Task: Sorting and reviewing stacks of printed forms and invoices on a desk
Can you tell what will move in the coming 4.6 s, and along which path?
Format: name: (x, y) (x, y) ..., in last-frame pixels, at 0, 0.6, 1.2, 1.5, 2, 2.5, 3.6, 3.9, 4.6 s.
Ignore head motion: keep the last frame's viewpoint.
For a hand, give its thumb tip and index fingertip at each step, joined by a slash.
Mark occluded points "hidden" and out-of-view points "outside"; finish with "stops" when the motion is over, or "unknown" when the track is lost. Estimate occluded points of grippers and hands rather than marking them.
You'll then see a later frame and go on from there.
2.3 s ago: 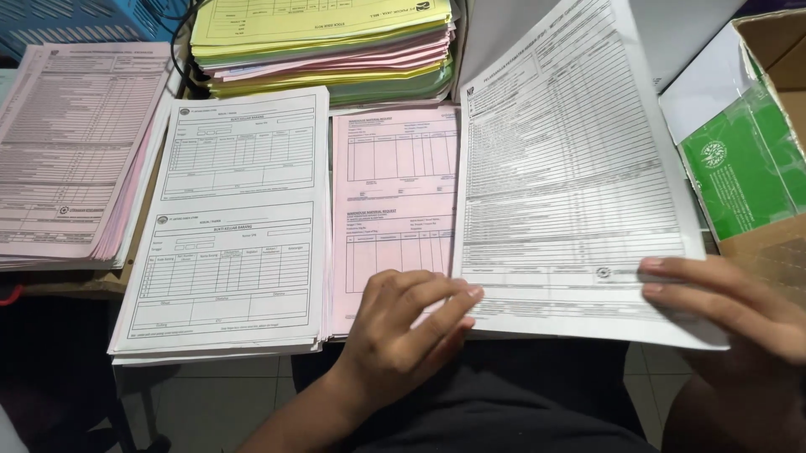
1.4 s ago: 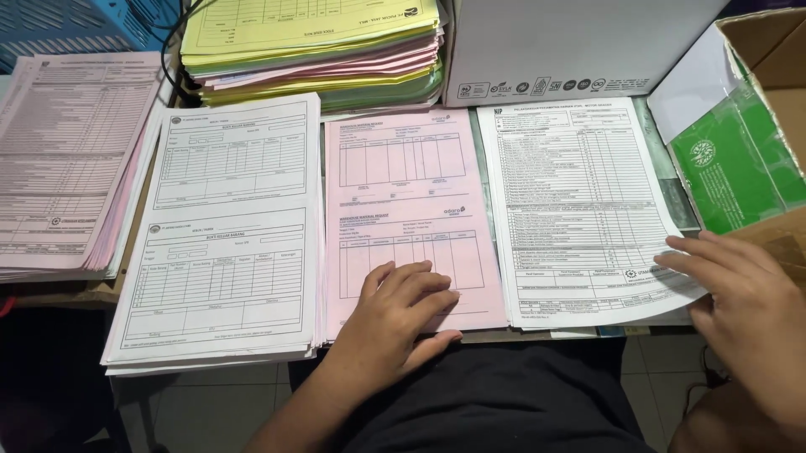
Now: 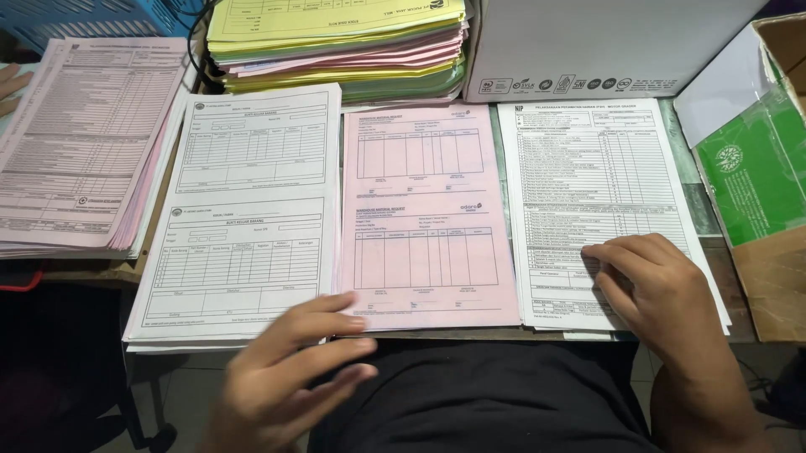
white form with two tables: (246, 205) (244, 208) (243, 207) (238, 207) (336, 215) (479, 228) (643, 211) (650, 214) (617, 214)
left hand: (368, 371)/(367, 346) (217, 333)/(225, 319) (210, 332)/(217, 309) (194, 300)/(188, 295) (369, 333)/(375, 317) (477, 320)/(491, 321) (542, 326)/(552, 320) (546, 336)/(564, 321) (545, 340)/(575, 331)
right hand: (601, 268)/(586, 252) (594, 261)/(583, 249) (589, 262)/(582, 248) (590, 261)/(583, 246) (589, 261)/(582, 248) (596, 259)/(588, 246) (757, 255)/(764, 223) (762, 256)/(773, 228) (671, 291)/(702, 258)

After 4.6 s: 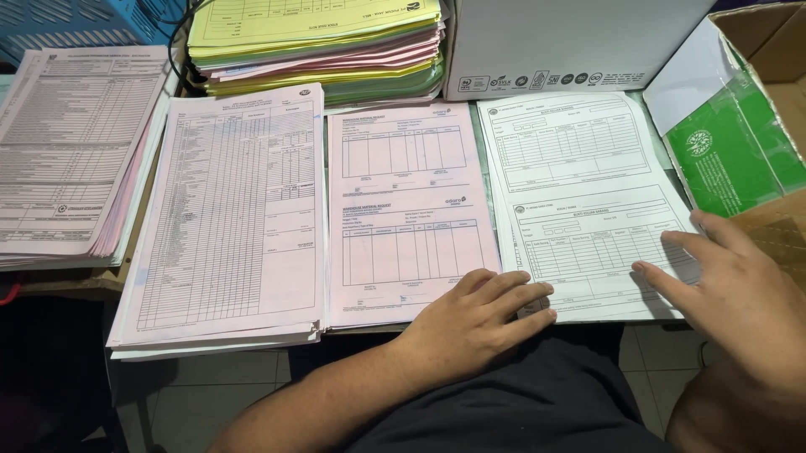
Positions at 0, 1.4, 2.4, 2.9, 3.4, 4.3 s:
left hand: (523, 322)/(550, 312) (522, 323)/(550, 320) (536, 333)/(543, 338) (265, 359)/(248, 302) (222, 343)/(230, 319) (175, 307)/(191, 293)
right hand: (640, 273)/(666, 241) (660, 273)/(664, 237) (630, 259)/(637, 234) (551, 264)/(548, 250) stops

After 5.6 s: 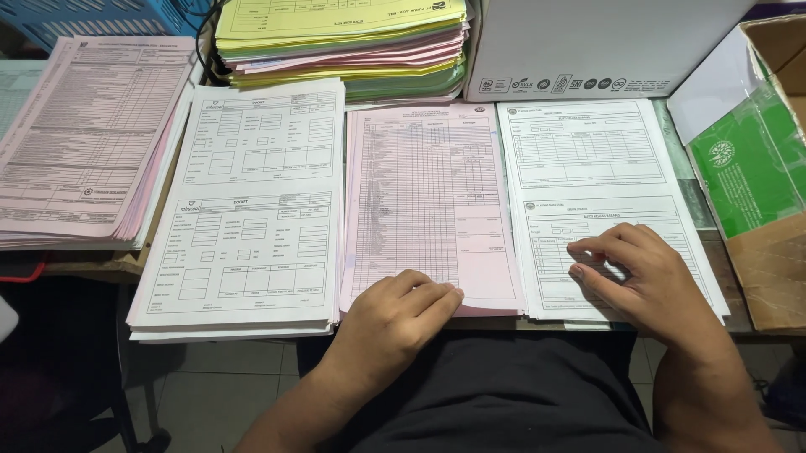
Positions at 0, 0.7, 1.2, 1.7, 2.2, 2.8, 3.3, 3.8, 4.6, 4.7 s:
white docket form: (248, 201) (248, 201) (248, 201) (248, 201) (248, 201) (248, 201) (249, 204) (253, 206) (486, 225) (498, 224)
left hand: (439, 291)/(454, 292) (470, 320)/(446, 296) (464, 320)/(442, 292) (463, 312)/(443, 292) (423, 325)/(421, 303) (247, 340)/(258, 288) (225, 323)/(243, 297) (213, 291)/(229, 275) (507, 346)/(514, 339) (504, 343)/(510, 338)
right hand: (575, 270)/(570, 252) (576, 271)/(570, 252) (576, 270)/(568, 253) (575, 271)/(569, 254) (576, 271)/(570, 252) (576, 273)/(569, 255) (577, 272)/(570, 255) (576, 273)/(570, 255) (595, 282)/(564, 257) (608, 278)/(573, 253)

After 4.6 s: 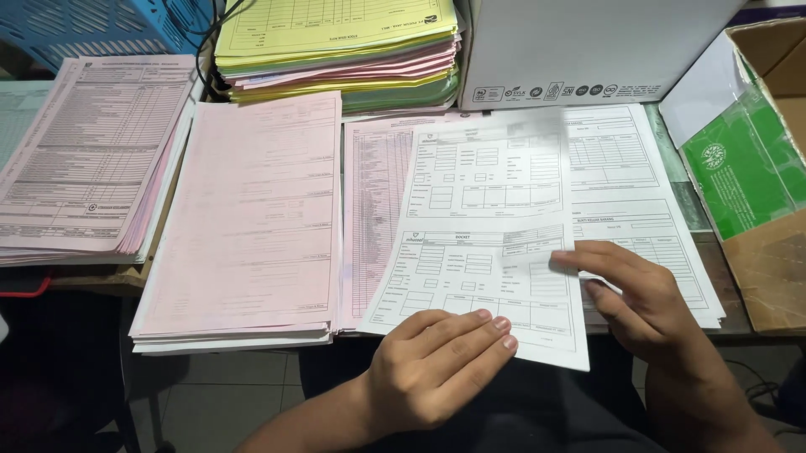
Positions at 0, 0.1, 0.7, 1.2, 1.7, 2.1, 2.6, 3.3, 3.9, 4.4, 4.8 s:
white docket form: (481, 230) (492, 229) (593, 207) (601, 213) (584, 210) (592, 204) stops
left hand: (504, 349)/(510, 343) (502, 346)/(507, 342) (485, 332)/(471, 301) (483, 334)/(472, 302) (482, 333)/(472, 299) (481, 333)/(472, 299) (481, 333)/(472, 298) (482, 335)/(472, 299) (434, 331)/(448, 312) (265, 348)/(274, 302) (228, 311)/(239, 305)
right hand: (591, 284)/(560, 260) (603, 280)/(568, 256) (672, 247)/(669, 223) (692, 244)/(678, 221) (678, 254)/(683, 213) (689, 255)/(695, 212) (690, 256)/(686, 213) (691, 251)/(682, 212) (570, 267)/(565, 250) stops

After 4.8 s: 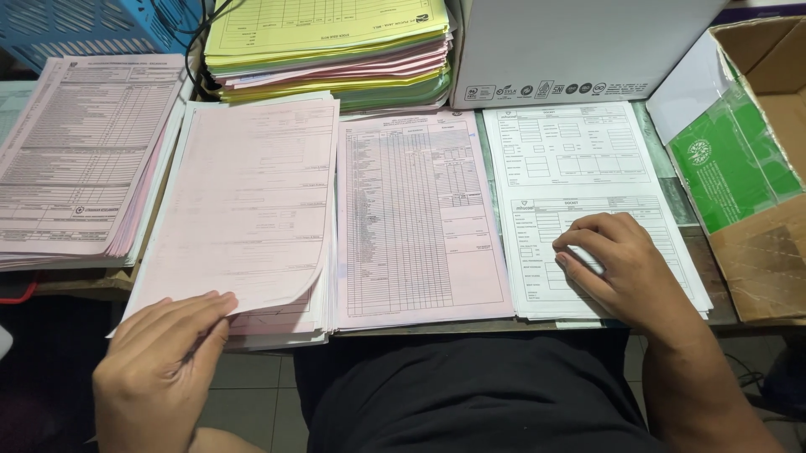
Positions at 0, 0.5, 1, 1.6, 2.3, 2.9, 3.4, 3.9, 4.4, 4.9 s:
pink sheet with faint print: (246, 214) (421, 222) (428, 212) (415, 215) (408, 211) stops
left hand: (221, 313)/(232, 307) (439, 328)/(444, 320) (444, 300)/(462, 292) (436, 298)/(459, 295) (455, 329)/(446, 307) (250, 352)/(261, 327) (232, 353)/(255, 323) (234, 327)/(245, 315) (239, 324)/(242, 315) (170, 282)/(150, 301)
right hand: (561, 260)/(556, 246) (563, 260)/(556, 245) (561, 262)/(556, 248) (561, 261)/(556, 245) (559, 259)/(555, 247) (585, 278)/(569, 259) (595, 278)/(578, 258) (598, 280)/(581, 264) (589, 304)/(568, 279) (584, 308)/(563, 271)

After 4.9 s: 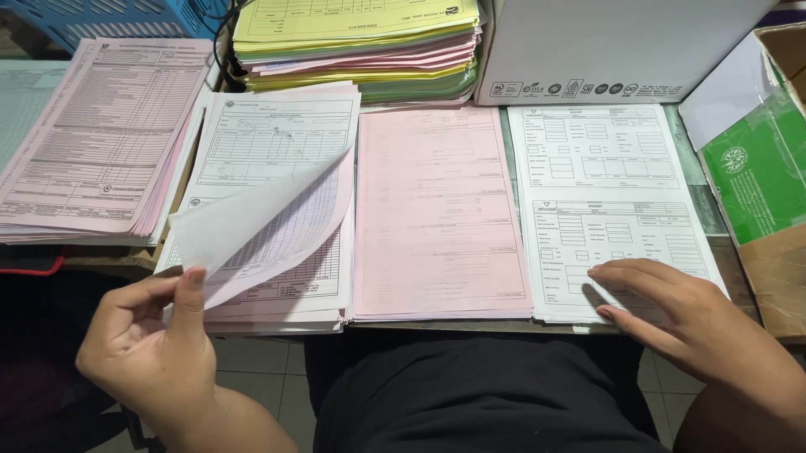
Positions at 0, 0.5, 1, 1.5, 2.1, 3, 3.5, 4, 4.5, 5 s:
white form with pen scribbles: (258, 195) (398, 224) (553, 210) (613, 211) stops
pink form with dense blue table: (300, 233) (267, 201) (267, 201) (267, 201) (267, 201) (267, 201) (266, 202) (265, 197) (438, 237) (453, 200)
left hand: (197, 266)/(178, 283) (480, 367)/(485, 358) (485, 325)/(486, 312) (484, 331)/(462, 299) (480, 325)/(462, 297) (280, 342)/(278, 302) (267, 331)/(278, 309) (215, 272)/(208, 270) (495, 319)/(502, 317) (479, 296)/(491, 298)
right hand: (609, 316)/(589, 277) (540, 322)/(575, 325) (634, 301)/(632, 290) (711, 305)/(678, 270) (725, 308)/(661, 264) (595, 269)/(599, 235) (597, 268)/(600, 232) (598, 268)/(604, 234) (597, 274)/(584, 242) (599, 274)/(596, 240)

